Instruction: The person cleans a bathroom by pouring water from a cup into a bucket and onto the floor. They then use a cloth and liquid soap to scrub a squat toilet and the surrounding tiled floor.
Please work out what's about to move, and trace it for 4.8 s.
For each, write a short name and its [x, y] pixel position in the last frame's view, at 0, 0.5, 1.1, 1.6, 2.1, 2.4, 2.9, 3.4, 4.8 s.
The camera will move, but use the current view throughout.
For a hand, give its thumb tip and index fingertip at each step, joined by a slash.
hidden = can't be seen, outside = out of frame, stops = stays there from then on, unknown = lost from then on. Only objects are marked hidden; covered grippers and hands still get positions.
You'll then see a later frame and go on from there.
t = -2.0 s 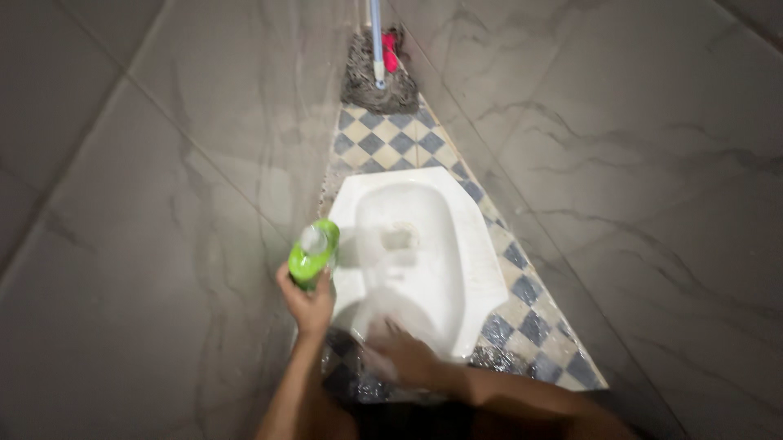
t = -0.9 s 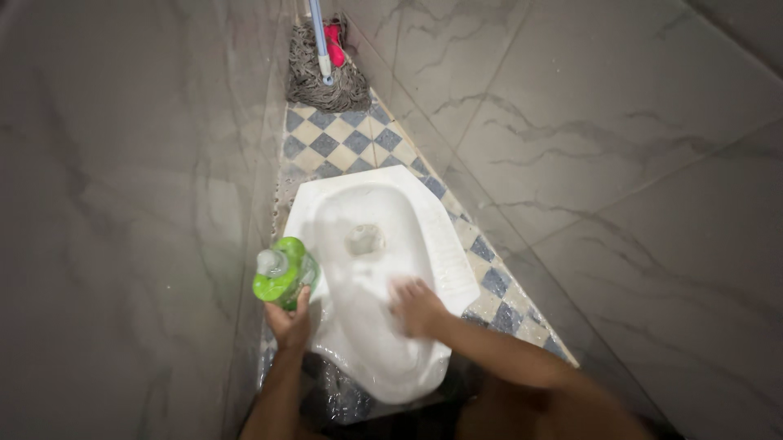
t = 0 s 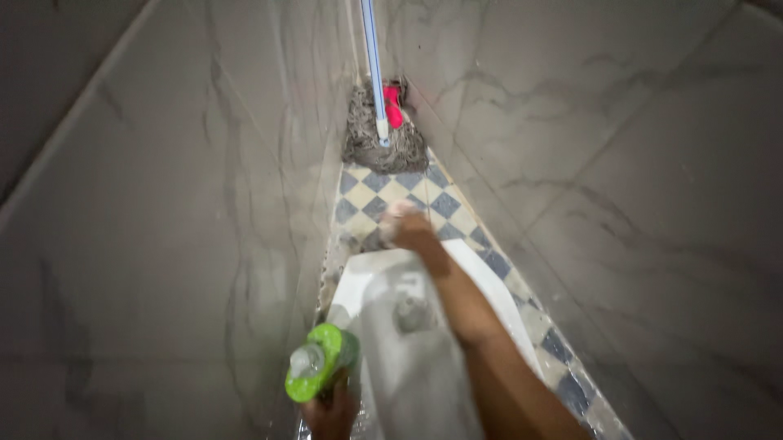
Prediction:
green liquid soap bottle: [322, 363] [317, 329] [316, 310] [321, 312] [318, 311] [311, 312] [311, 319] [316, 340] [328, 331]
pale pink cloth: [396, 218] [341, 219] [502, 264] [348, 202] [329, 213] [273, 201] [277, 201] [317, 248] [434, 186]
left hand: [343, 367]/[324, 353] [343, 337]/[329, 326] [341, 322]/[320, 309] [344, 328]/[322, 314] [340, 324]/[318, 312] [336, 325]/[311, 314] [333, 332]/[308, 323] [338, 356]/[312, 341] [350, 341]/[326, 326]
right hand: [383, 230]/[382, 217] [342, 219]/[337, 202] [500, 273]/[499, 265] [376, 205]/[376, 196] [333, 209]/[333, 186] [299, 213]/[303, 183] [285, 234]/[289, 225] [313, 227]/[319, 220] [429, 209]/[431, 196]

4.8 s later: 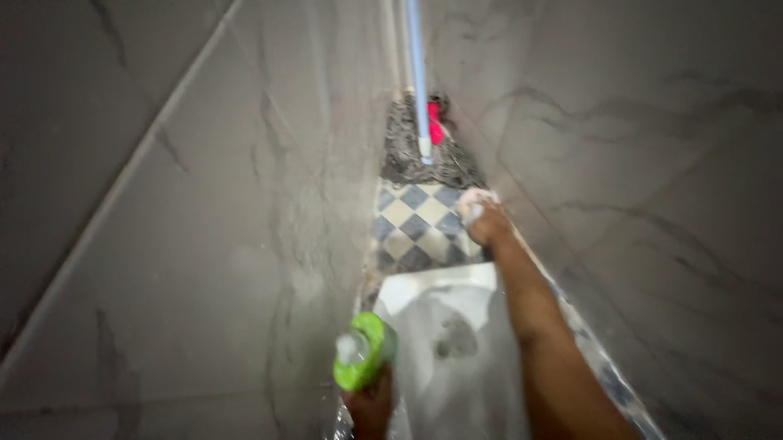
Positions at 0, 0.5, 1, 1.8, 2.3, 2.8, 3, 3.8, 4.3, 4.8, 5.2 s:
green liquid soap bottle: [365, 352] [361, 317] [363, 321] outside outside outside outside outside outside outside outside
pale pink cloth: [476, 204] [623, 411] outside [655, 435] outside outside [637, 419] outside outside outside [376, 374]
left hand: [386, 363]/[363, 347] [382, 339]/[351, 322] [380, 345]/[353, 327] outside outside outside outside outside outside outside outside
right hand: [470, 227]/[473, 214] [592, 427]/[605, 395] outside outside outside outside [622, 432]/[641, 415] outside outside outside [353, 409]/[355, 381]

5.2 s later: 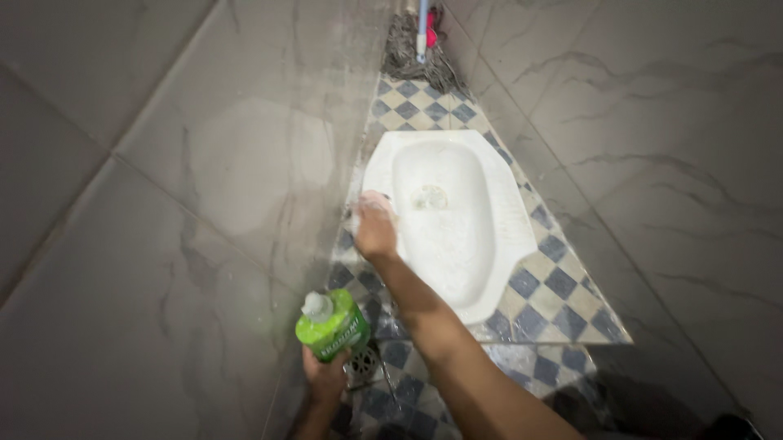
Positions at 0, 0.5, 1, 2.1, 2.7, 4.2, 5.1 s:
green liquid soap bottle: [333, 326] [332, 351] [310, 387] [339, 365] [340, 335] [338, 257] [338, 257]
pale pink cloth: [373, 205] [352, 254] [373, 289] [346, 232] [389, 304] [440, 140] [465, 208]
left hand: [345, 352]/[323, 327] [337, 375]/[316, 351] [322, 410]/[299, 386] [344, 388]/[328, 362] [344, 362]/[323, 333] [404, 232]/[368, 202] [404, 231]/[368, 202]
right hand: [353, 229]/[355, 212] [330, 283]/[328, 265] [347, 314]/[349, 291] [340, 252]/[345, 234] [395, 341]/[387, 315] [419, 157]/[421, 135] [460, 228]/[458, 218]

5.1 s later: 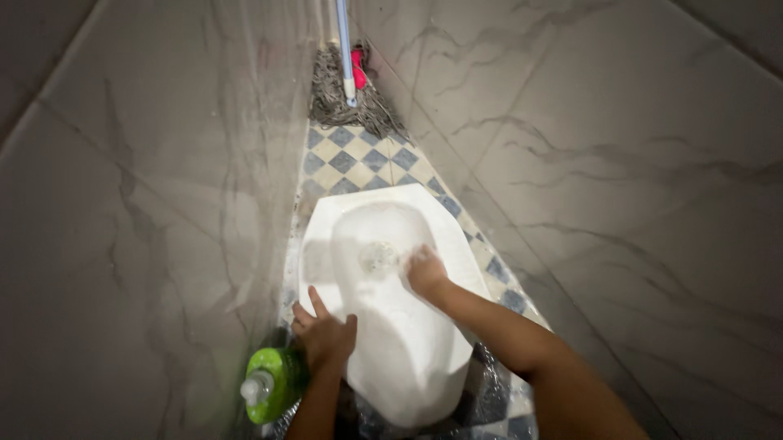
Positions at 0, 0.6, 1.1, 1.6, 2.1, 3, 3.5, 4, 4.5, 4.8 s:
green liquid soap bottle: [274, 383] [274, 383] [274, 383] [274, 383] [274, 383] [274, 383] [273, 381] [274, 379] [501, 422] [564, 383]
pale pink cloth: [418, 258] [464, 240] [402, 307] [505, 324] [481, 247] [522, 367] outside [565, 370] [589, 379] [589, 379]
left hand: [353, 318]/[307, 290] [352, 317]/[308, 288] [347, 307]/[312, 283] [353, 309]/[313, 284] [352, 307]/[312, 282] [352, 300]/[333, 274] [272, 410]/[273, 372] [278, 378]/[281, 364] outside/[503, 438] [587, 417]/[588, 394]
right hand: [416, 282]/[413, 269] [459, 256]/[465, 234] [380, 325]/[392, 303] [501, 327]/[499, 329] [470, 252]/[466, 236] [499, 380]/[523, 370] outside [575, 394]/[555, 392] [527, 426]/[527, 404] [562, 403]/[554, 387]

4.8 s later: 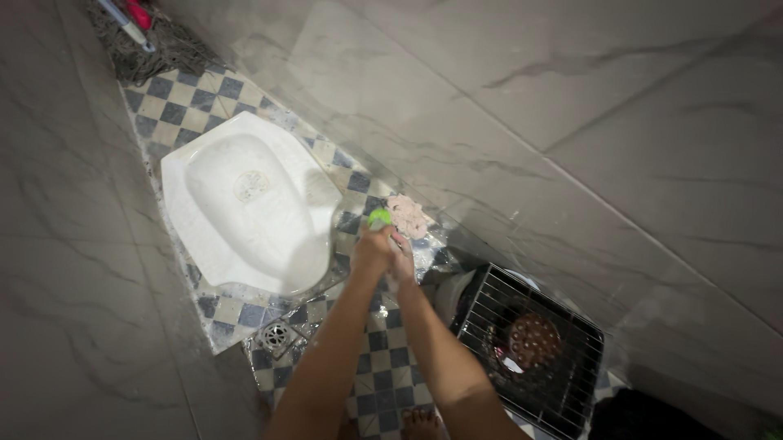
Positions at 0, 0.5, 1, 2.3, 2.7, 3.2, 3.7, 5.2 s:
left hand: [390, 243]/[392, 228] [488, 401]/[463, 350] outside outside outside outside outside outside
right hand: [391, 239]/[389, 231] [505, 375]/[487, 366] outside outside outside outside outside outside

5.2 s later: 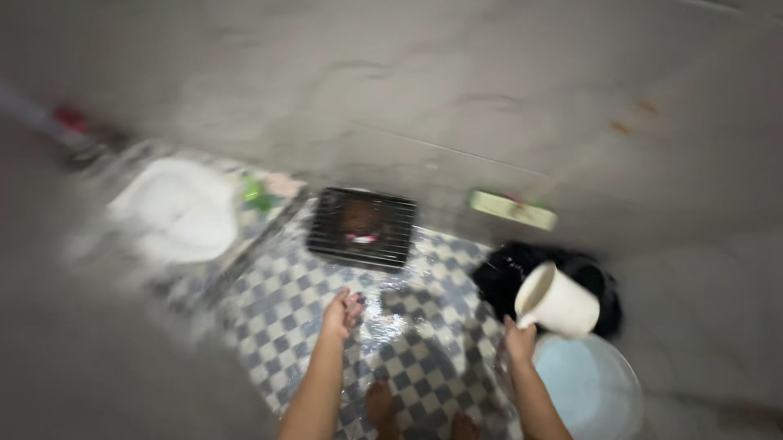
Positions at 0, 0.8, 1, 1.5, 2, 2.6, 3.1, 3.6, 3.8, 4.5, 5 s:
white plastic water dipper: [558, 301] [548, 371] [561, 378] [453, 222] [340, 99] [144, 131] [281, 118] [530, 313] [572, 398] [597, 373] [547, 356]
chrome faucet handle: outside outside outside outside outside outside outside outside outside [714, 401] outside
left hand: [347, 287]/[352, 291] [466, 354]/[464, 354] [451, 353]/[449, 353] [362, 273]/[368, 265] [257, 271]/[270, 261] [140, 191]/[150, 188] [160, 225]/[168, 230] [376, 221]/[382, 220] [465, 269]/[468, 267] [572, 352]/[563, 345] [521, 338]/[517, 322]
right hand: [504, 314]/[512, 315] [544, 389]/[554, 383] [572, 416]/[585, 407] [458, 298]/[460, 283] [339, 166]/[346, 150] [187, 164]/[181, 157] [266, 165]/[274, 157] [504, 326]/[500, 333] [559, 389]/[551, 392] [730, 394]/[778, 427] [532, 357]/[546, 363]

